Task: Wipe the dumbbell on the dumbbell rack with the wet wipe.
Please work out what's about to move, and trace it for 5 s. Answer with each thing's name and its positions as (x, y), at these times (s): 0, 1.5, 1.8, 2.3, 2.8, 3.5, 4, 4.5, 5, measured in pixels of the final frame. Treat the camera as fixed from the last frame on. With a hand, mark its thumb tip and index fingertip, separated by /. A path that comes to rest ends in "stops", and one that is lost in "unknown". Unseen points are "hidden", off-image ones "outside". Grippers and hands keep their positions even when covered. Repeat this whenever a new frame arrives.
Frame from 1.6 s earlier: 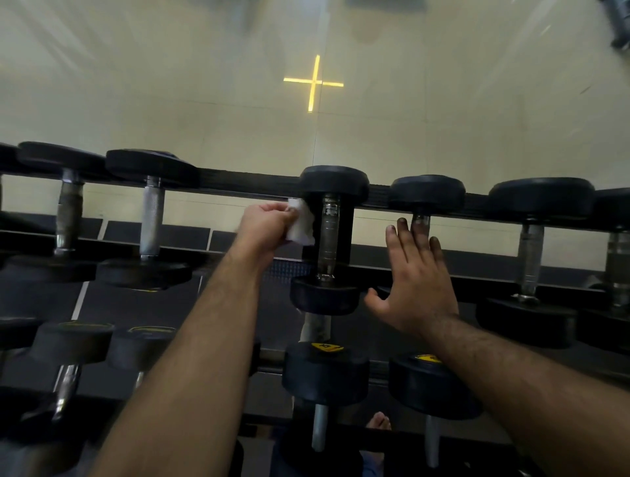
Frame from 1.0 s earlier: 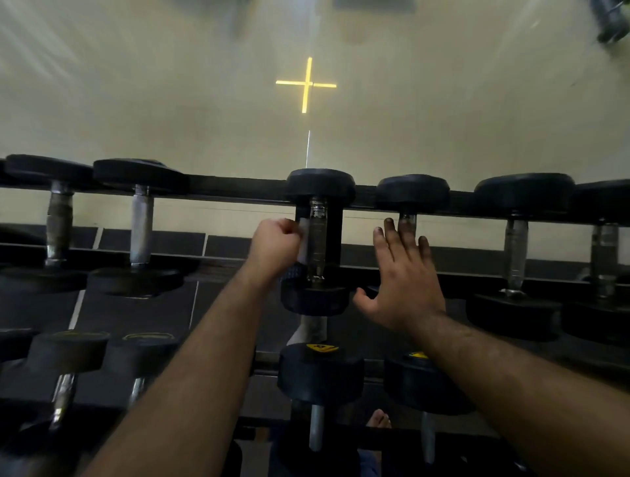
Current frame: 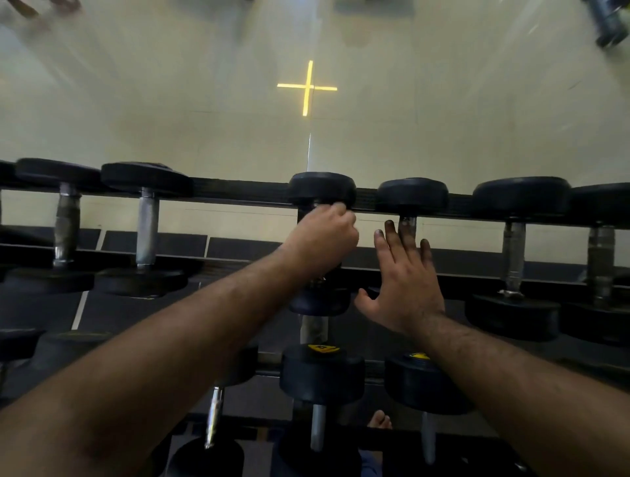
white wet wipe: hidden (386, 255) (402, 239) (400, 215) (414, 246) (434, 292) (411, 282) (441, 271) (384, 254)
left hand: (339, 239)/(340, 236) (379, 261)/(386, 243) (397, 233)/(396, 232) (398, 221)/(399, 211) (443, 235)/(444, 229) (423, 298)/(424, 295) (400, 281)/(416, 272) (440, 265)/(445, 262) (371, 253)/(382, 249)
right hand: (357, 290)/(383, 232) (472, 276)/(497, 220) (472, 289)/(512, 222) (470, 289)/(507, 224) (466, 292)/(503, 226) (467, 294)/(501, 228) (462, 295)/(496, 229) (460, 295)/(494, 229) (461, 301)/(495, 232)

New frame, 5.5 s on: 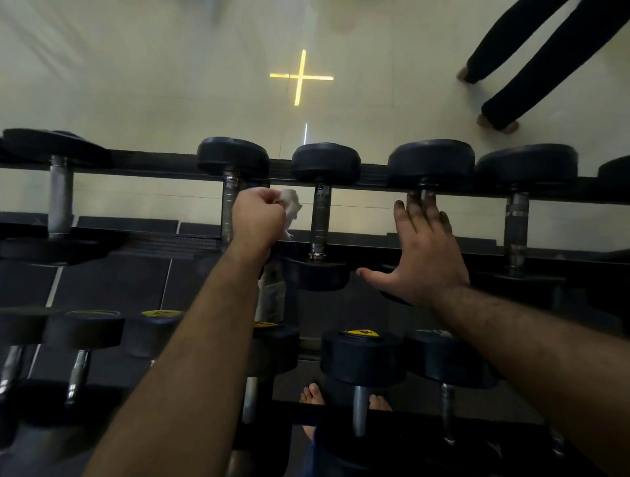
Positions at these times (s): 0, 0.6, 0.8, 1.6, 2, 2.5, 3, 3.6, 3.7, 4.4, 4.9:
white wet wipe: (289, 208) (307, 209) (311, 228) (298, 223) (312, 224) (331, 222) (471, 247) (580, 286) (584, 287) outside (592, 337)
left hand: (282, 210)/(290, 199) (313, 202)/(322, 203) (299, 235)/(318, 235) (280, 222)/(298, 215) (301, 232)/(320, 229) (316, 236)/(336, 211) (484, 220)/(474, 235) (615, 260)/(564, 264) (623, 285)/(572, 269) outside (583, 296)/(549, 291)
right hand: (356, 267)/(402, 198) (356, 267)/(402, 198) (354, 266)/(400, 196) (355, 264)/(403, 193) (355, 265)/(403, 193) (354, 259)/(404, 191) (483, 240)/(481, 246) (603, 266)/(585, 271) (623, 266)/(583, 269) outside outside/(626, 270)

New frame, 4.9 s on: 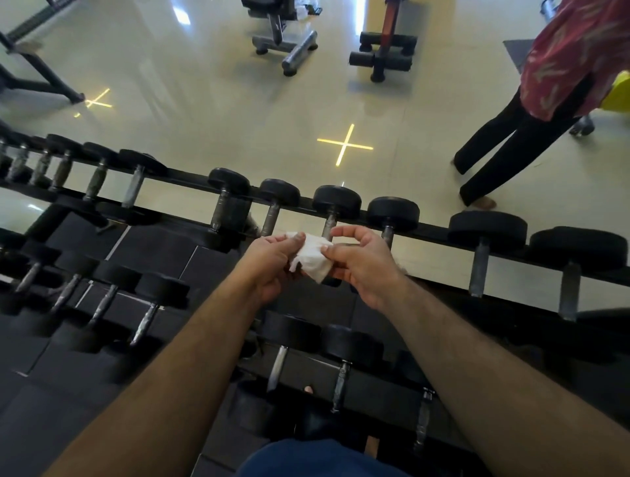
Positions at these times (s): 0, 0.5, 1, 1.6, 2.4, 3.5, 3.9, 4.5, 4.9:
white wet wipe: (312, 257) (303, 250) (308, 257) (324, 213) (341, 218) (318, 250) (312, 252) (317, 248) (332, 251)
left hand: (304, 235)/(310, 241) (296, 220)/(302, 231) (304, 259)/(308, 256) (318, 216)/(323, 206) (334, 236)/(341, 231) (315, 245)/(321, 248) (304, 247)/(315, 253) (303, 251)/(320, 248) (316, 256)/(328, 258)
right hand: (322, 249)/(330, 232) (316, 246)/(317, 239) (349, 251)/(350, 240) (344, 259)/(386, 228) (342, 258)/(381, 228) (345, 259)/(377, 230) stops

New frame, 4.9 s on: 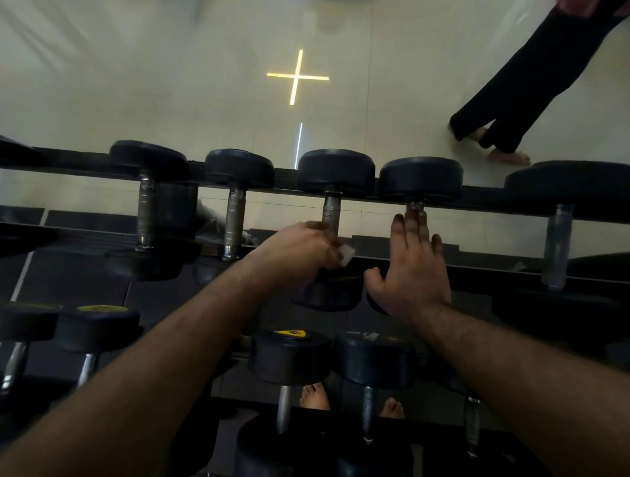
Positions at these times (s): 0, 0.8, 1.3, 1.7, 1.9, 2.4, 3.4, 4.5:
white wet wipe: (345, 254) (352, 209) (332, 199) (311, 228) (339, 207) (341, 218) (307, 249) (432, 225)
left hand: (321, 265)/(338, 265) (345, 232)/(358, 217) (306, 199)/(314, 192) (304, 221)/(316, 218) (331, 208)/(342, 206) (314, 223)/(328, 218) (295, 240)/(313, 243) (435, 223)/(419, 214)
right hand: (371, 265)/(404, 215) (371, 266)/(404, 215) (370, 267)/(402, 217) (370, 269)/(401, 217) (370, 268)/(403, 216) (370, 268)/(402, 216) (368, 267)/(403, 214) (533, 265)/(560, 220)

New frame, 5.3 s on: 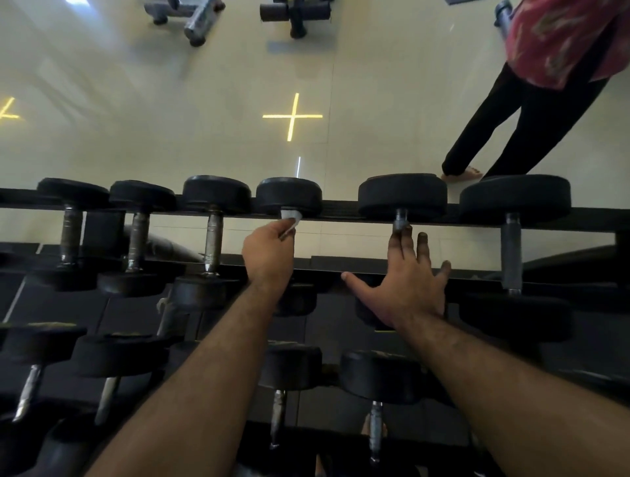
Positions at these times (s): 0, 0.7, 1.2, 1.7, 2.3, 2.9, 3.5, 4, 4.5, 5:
white wet wipe: (289, 220) (300, 230) (295, 275) (260, 269) (266, 241) (298, 241) (272, 235) (270, 235) (285, 236) (292, 240)
left hand: (291, 227)/(291, 218) (280, 248)/(299, 234) (293, 269)/(305, 272) (253, 261)/(264, 258) (263, 244)/(269, 236) (281, 249)/(297, 243) (270, 236)/(282, 228) (263, 243)/(276, 234) (274, 249)/(289, 239) (279, 252)/(293, 235)
right hand: (343, 268)/(402, 225) (339, 275)/(395, 230) (335, 275)/(392, 231) (335, 275)/(392, 232) (332, 274)/(389, 233) (332, 275)/(389, 233) (332, 274)/(389, 235) (332, 274)/(388, 233) (334, 277)/(391, 236) (338, 268)/(394, 232)

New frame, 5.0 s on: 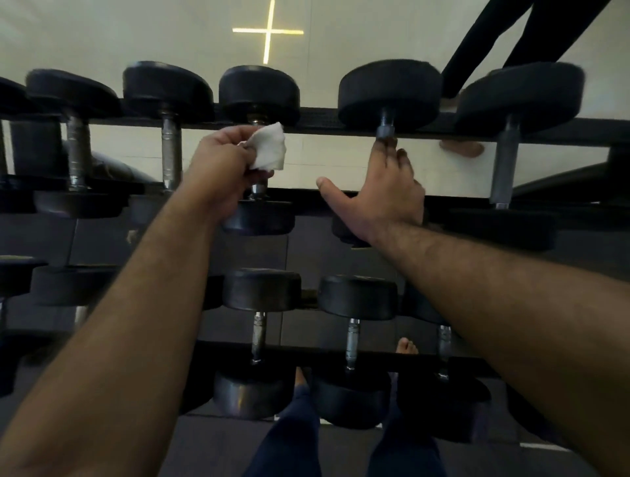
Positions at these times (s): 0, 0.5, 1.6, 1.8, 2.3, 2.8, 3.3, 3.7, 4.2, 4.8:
white wet wipe: (267, 148) (387, 148) hidden hidden (397, 163) (410, 184) (381, 187) (367, 193) (377, 144) (395, 130)
left hand: (252, 162)/(267, 140) (385, 143)/(397, 159) (404, 149)/(410, 156) (396, 192)/(400, 198) (383, 182)/(397, 175) (410, 182)/(424, 181) (387, 183)/(401, 185) (362, 190)/(382, 196) (368, 142)/(380, 140) (395, 132)/(395, 121)
right hand: (320, 177)/(385, 137) (478, 189)/(528, 127) (456, 198)/(524, 135) (455, 196)/(523, 133) (454, 195)/(522, 133) (454, 195)/(519, 137) (455, 194)/(518, 136) (452, 195)/(518, 136) (449, 196)/(513, 137) (446, 199)/(512, 139)

